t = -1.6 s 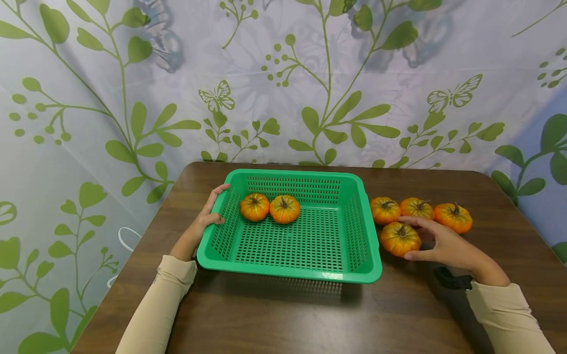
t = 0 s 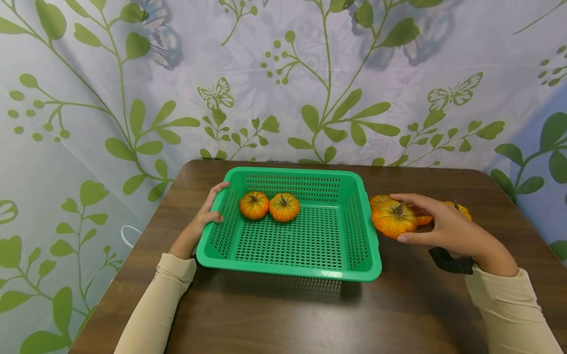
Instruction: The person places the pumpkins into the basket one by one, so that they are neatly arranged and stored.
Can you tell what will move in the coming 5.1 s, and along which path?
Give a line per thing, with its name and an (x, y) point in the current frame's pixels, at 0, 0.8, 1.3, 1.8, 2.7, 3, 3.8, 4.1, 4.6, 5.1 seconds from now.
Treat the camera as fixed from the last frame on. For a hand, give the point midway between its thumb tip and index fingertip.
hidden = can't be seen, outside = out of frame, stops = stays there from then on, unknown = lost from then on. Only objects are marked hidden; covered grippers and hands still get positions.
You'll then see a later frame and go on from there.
small orange pumpkin: (393, 218) (374, 210) (360, 206) (345, 201) (326, 199) (321, 200) (315, 201) (316, 203) (316, 207) (314, 209)
right hand: (400, 217) (380, 211) (367, 205) (351, 200) (330, 197) (326, 198) (321, 199) (321, 201) (320, 205) (319, 207)

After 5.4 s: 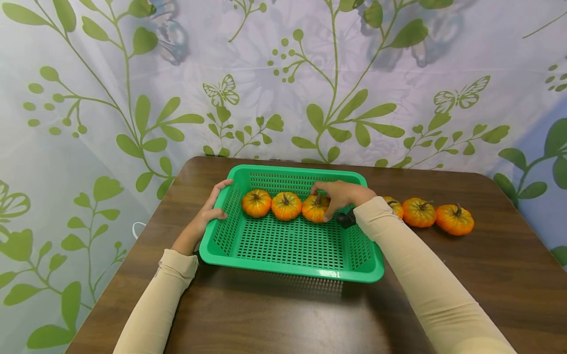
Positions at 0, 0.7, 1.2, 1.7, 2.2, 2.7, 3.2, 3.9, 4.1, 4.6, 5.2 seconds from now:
right hand: (321, 208) (324, 202) (331, 193) (339, 190) (354, 184) (372, 182) (378, 191) (397, 188) (405, 186) (437, 181) (470, 187)

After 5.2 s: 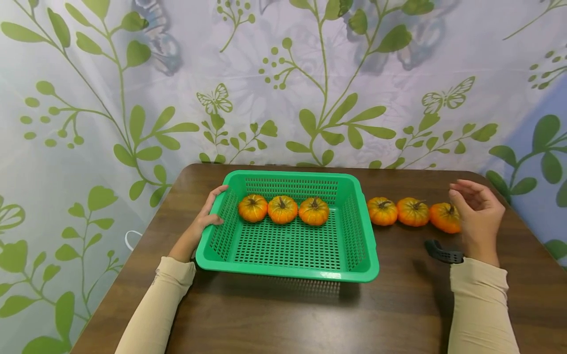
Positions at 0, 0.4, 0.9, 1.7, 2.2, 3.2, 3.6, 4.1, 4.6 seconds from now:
small orange pumpkin: (447, 217) (447, 217) (447, 217) (451, 218) (451, 215) (447, 201) (441, 199) (425, 202) (413, 206)
right hand: (459, 185) (472, 193) (469, 205) (459, 214) (460, 211) (456, 198) (450, 195) (434, 197) (422, 200)

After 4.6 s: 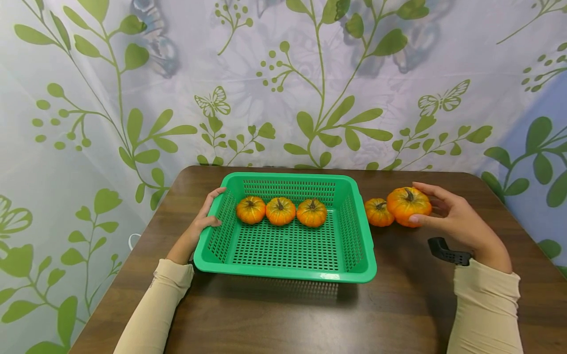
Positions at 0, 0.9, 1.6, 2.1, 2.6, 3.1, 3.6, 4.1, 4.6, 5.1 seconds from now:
small orange pumpkin: (408, 206) (388, 211) (374, 217) (358, 219) (348, 217) (334, 216) (316, 218) (300, 220) (283, 225) (271, 228)
right hand: (419, 201) (399, 209) (381, 218) (365, 220) (354, 217) (339, 217) (321, 217) (304, 219) (286, 223) (274, 226)

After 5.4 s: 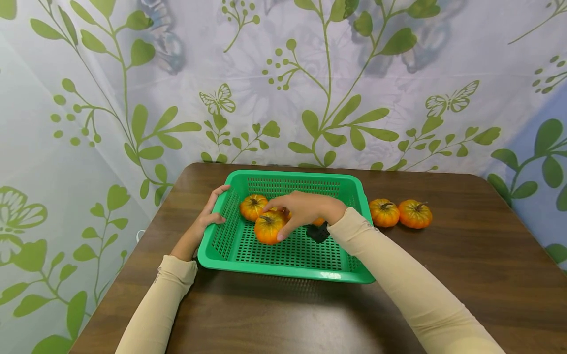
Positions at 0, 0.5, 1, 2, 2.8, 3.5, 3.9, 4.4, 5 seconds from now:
small orange pumpkin: (271, 228) (264, 236) (259, 241) (248, 236) stops
right hand: (273, 227) (265, 234) (261, 240) (249, 234) (254, 229) (264, 214) (268, 201) (278, 182) (299, 168)

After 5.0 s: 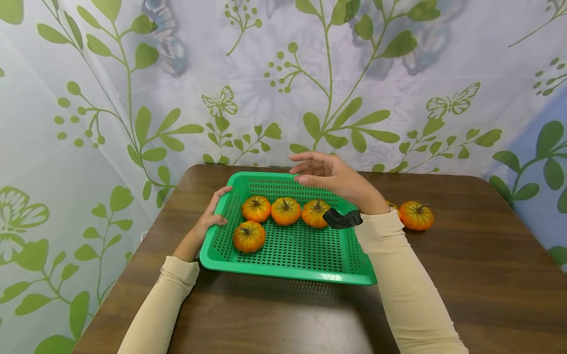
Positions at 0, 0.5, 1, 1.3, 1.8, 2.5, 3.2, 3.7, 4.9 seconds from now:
right hand: (300, 169) (325, 170) (353, 172) (367, 176) (391, 179) (420, 184) (431, 195) (430, 203) (426, 214)

